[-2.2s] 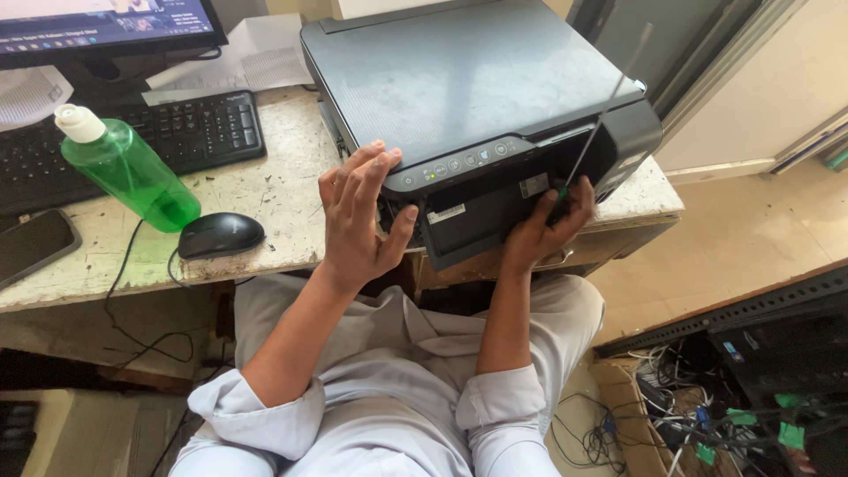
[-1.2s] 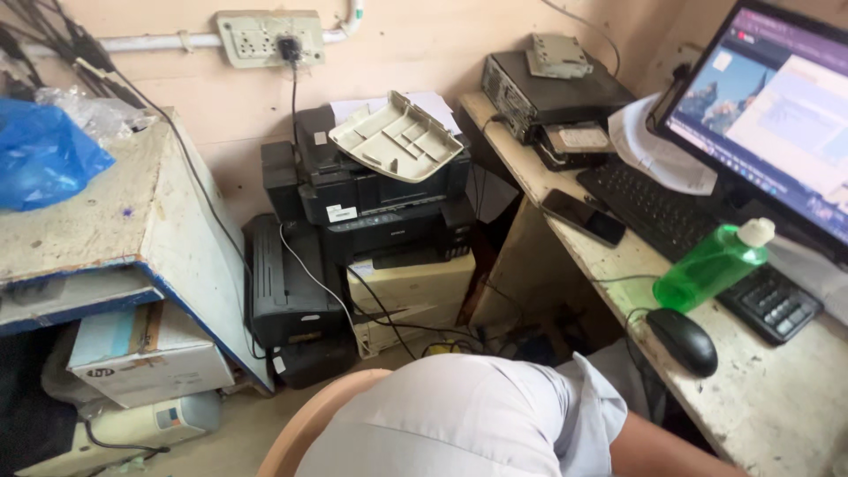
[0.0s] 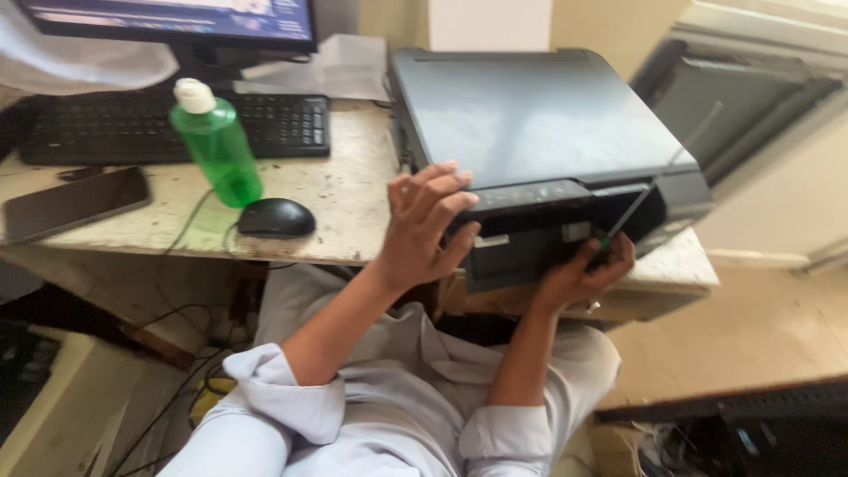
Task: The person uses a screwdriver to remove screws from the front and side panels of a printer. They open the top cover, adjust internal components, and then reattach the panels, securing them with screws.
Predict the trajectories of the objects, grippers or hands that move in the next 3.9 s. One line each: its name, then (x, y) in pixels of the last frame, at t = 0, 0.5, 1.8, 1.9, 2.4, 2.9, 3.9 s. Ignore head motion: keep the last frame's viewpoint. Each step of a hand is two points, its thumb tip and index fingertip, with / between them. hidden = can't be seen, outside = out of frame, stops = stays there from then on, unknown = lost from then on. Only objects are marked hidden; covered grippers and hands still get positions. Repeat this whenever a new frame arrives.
long green-handled screwdriver: (633, 207) (651, 187) (621, 210) (614, 222) (679, 283) (665, 258) (611, 176)
dark grey printer scanner lid: (533, 119) (533, 119) (533, 119) (533, 119) (533, 119) (559, 112) (572, 38)
right hand: (598, 240)/(619, 236) (604, 238)/(623, 233) (615, 244)/(634, 239) (619, 262)/(640, 256) (694, 318)/(710, 312) (680, 288)/(697, 281) (605, 233)/(617, 211)

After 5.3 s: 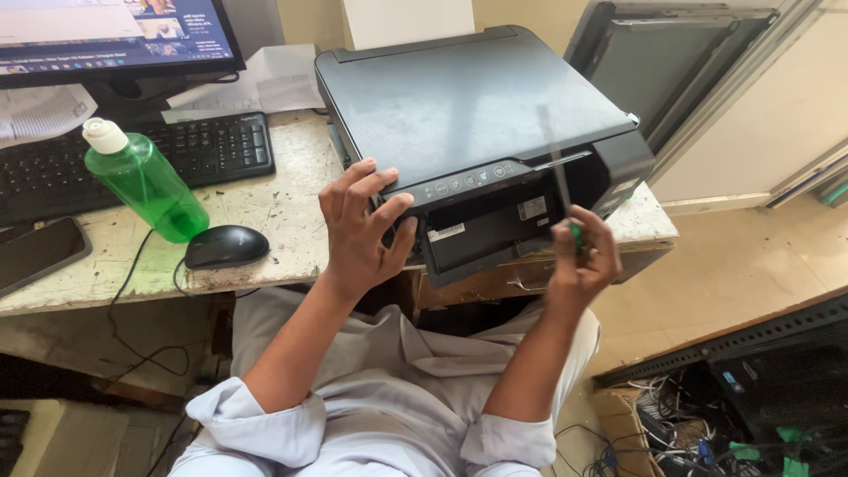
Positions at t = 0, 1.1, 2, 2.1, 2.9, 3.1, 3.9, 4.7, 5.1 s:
long green-handled screwdriver: (563, 188) (558, 165) (535, 202) (537, 191) (607, 197) stops
left hand: (412, 217)/(408, 200) (401, 221)/(393, 190) (406, 215)/(396, 189) (405, 215)/(396, 189) (394, 232)/(392, 194) (399, 231)/(389, 196) (404, 241)/(389, 200) (397, 235)/(388, 202) (398, 224)/(388, 205)
right hand: (561, 223)/(574, 215) (534, 215)/(544, 201) (543, 213)/(547, 200) (530, 211)/(537, 195) (546, 221)/(536, 215) stops

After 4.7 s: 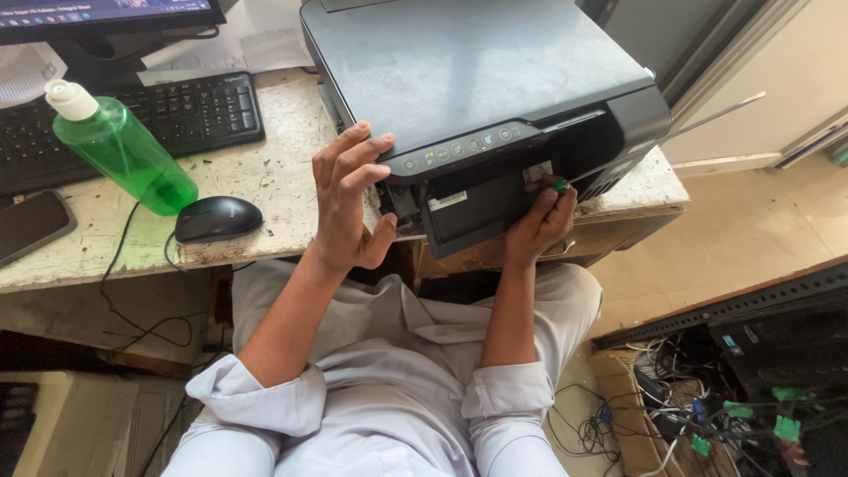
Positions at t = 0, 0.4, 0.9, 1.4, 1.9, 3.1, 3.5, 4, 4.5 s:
left hand: (398, 205)/(387, 169) (398, 193)/(387, 173) (387, 189)/(391, 177) (401, 194)/(388, 170) (388, 194)/(390, 176) (390, 217)/(392, 176) (395, 212)/(391, 174) (385, 209)/(394, 176) (393, 213)/(394, 180)

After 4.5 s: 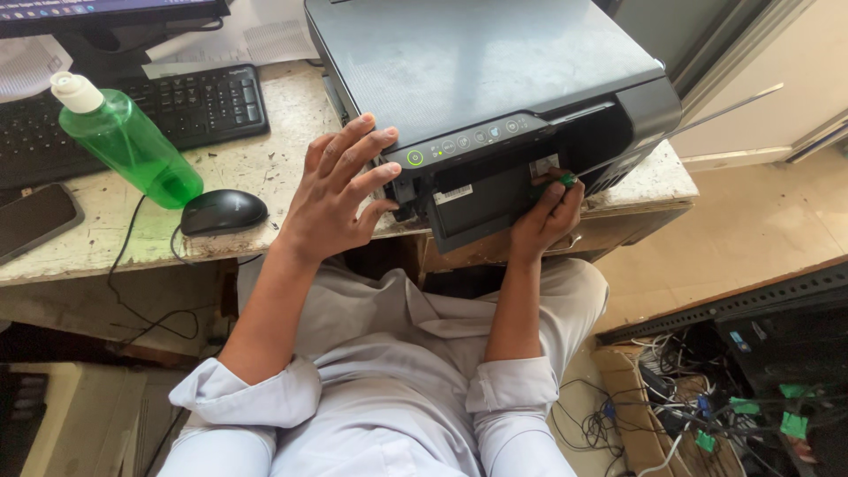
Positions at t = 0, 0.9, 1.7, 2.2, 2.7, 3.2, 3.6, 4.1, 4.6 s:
long green-handled screwdriver: (631, 150) (631, 152) (628, 150) (629, 151) (629, 151) (630, 151) (550, 179) (506, 195) (513, 217)
left hand: (397, 207)/(398, 173) (399, 206)/(398, 174) (398, 205)/(397, 173) (382, 191)/(397, 170) (380, 201)/(394, 170) (377, 205)/(395, 170) (394, 205)/(395, 167) (370, 217)/(380, 163) (360, 222)/(376, 163)
right hand: (563, 182)/(549, 176) (563, 182)/(548, 177) (562, 182)/(547, 177) (559, 182)/(546, 177) (560, 183)/(547, 177) (561, 183)/(548, 178) (540, 179)/(546, 171) (587, 187)/(582, 196) (593, 180)/(587, 209)

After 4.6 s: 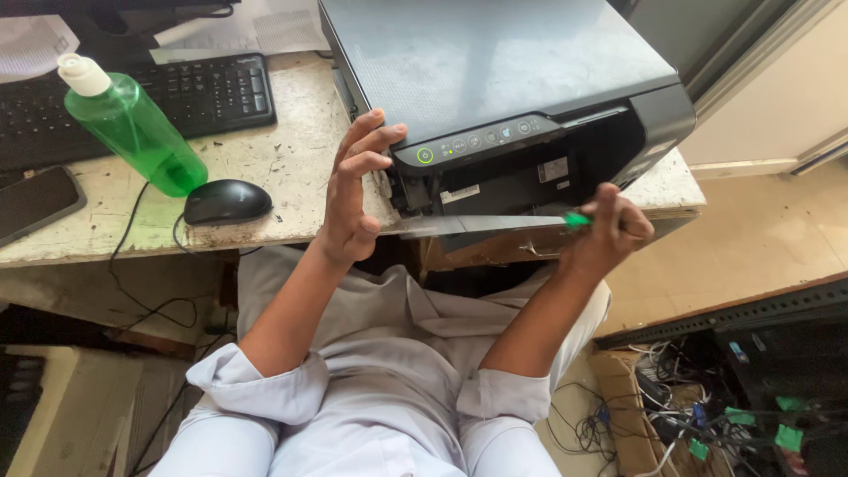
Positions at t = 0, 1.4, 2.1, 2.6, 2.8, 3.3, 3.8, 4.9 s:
long green-handled screwdriver: (522, 221) (518, 214) (498, 208) (508, 214) (505, 211) (501, 210) (507, 211) (509, 211)
left hand: (375, 219)/(393, 161) (415, 200)/(400, 166) (413, 202)/(397, 169) (408, 211)/(397, 169) (409, 211)/(396, 169) (408, 198)/(396, 169) (408, 200)/(395, 175) (403, 200)/(400, 206)
right hand: (604, 188)/(596, 216) (600, 187)/(586, 217) (571, 182)/(562, 211) (589, 187)/(580, 224) (586, 185)/(576, 222) (582, 186)/(571, 218) (597, 188)/(582, 221) (598, 187)/(587, 219)

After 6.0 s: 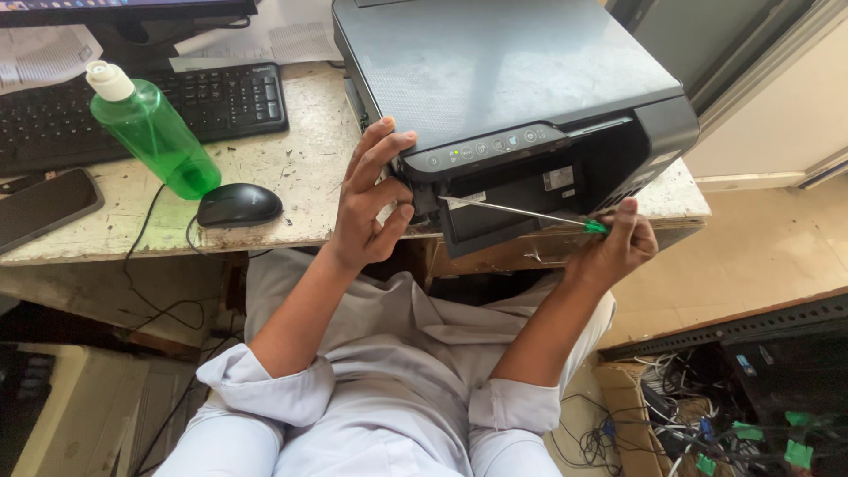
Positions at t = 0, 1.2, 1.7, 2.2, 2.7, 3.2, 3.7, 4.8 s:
long green-handled screwdriver: (541, 216) (518, 215) (517, 215) (516, 215) (514, 215) (512, 214) (507, 201) (549, 214)
right hand: (631, 205)/(612, 231) (611, 195)/(596, 226) (609, 195)/(596, 226) (606, 192)/(593, 227) (603, 192)/(589, 223) (605, 194)/(590, 222) (593, 201)/(603, 194) (634, 227)/(672, 215)

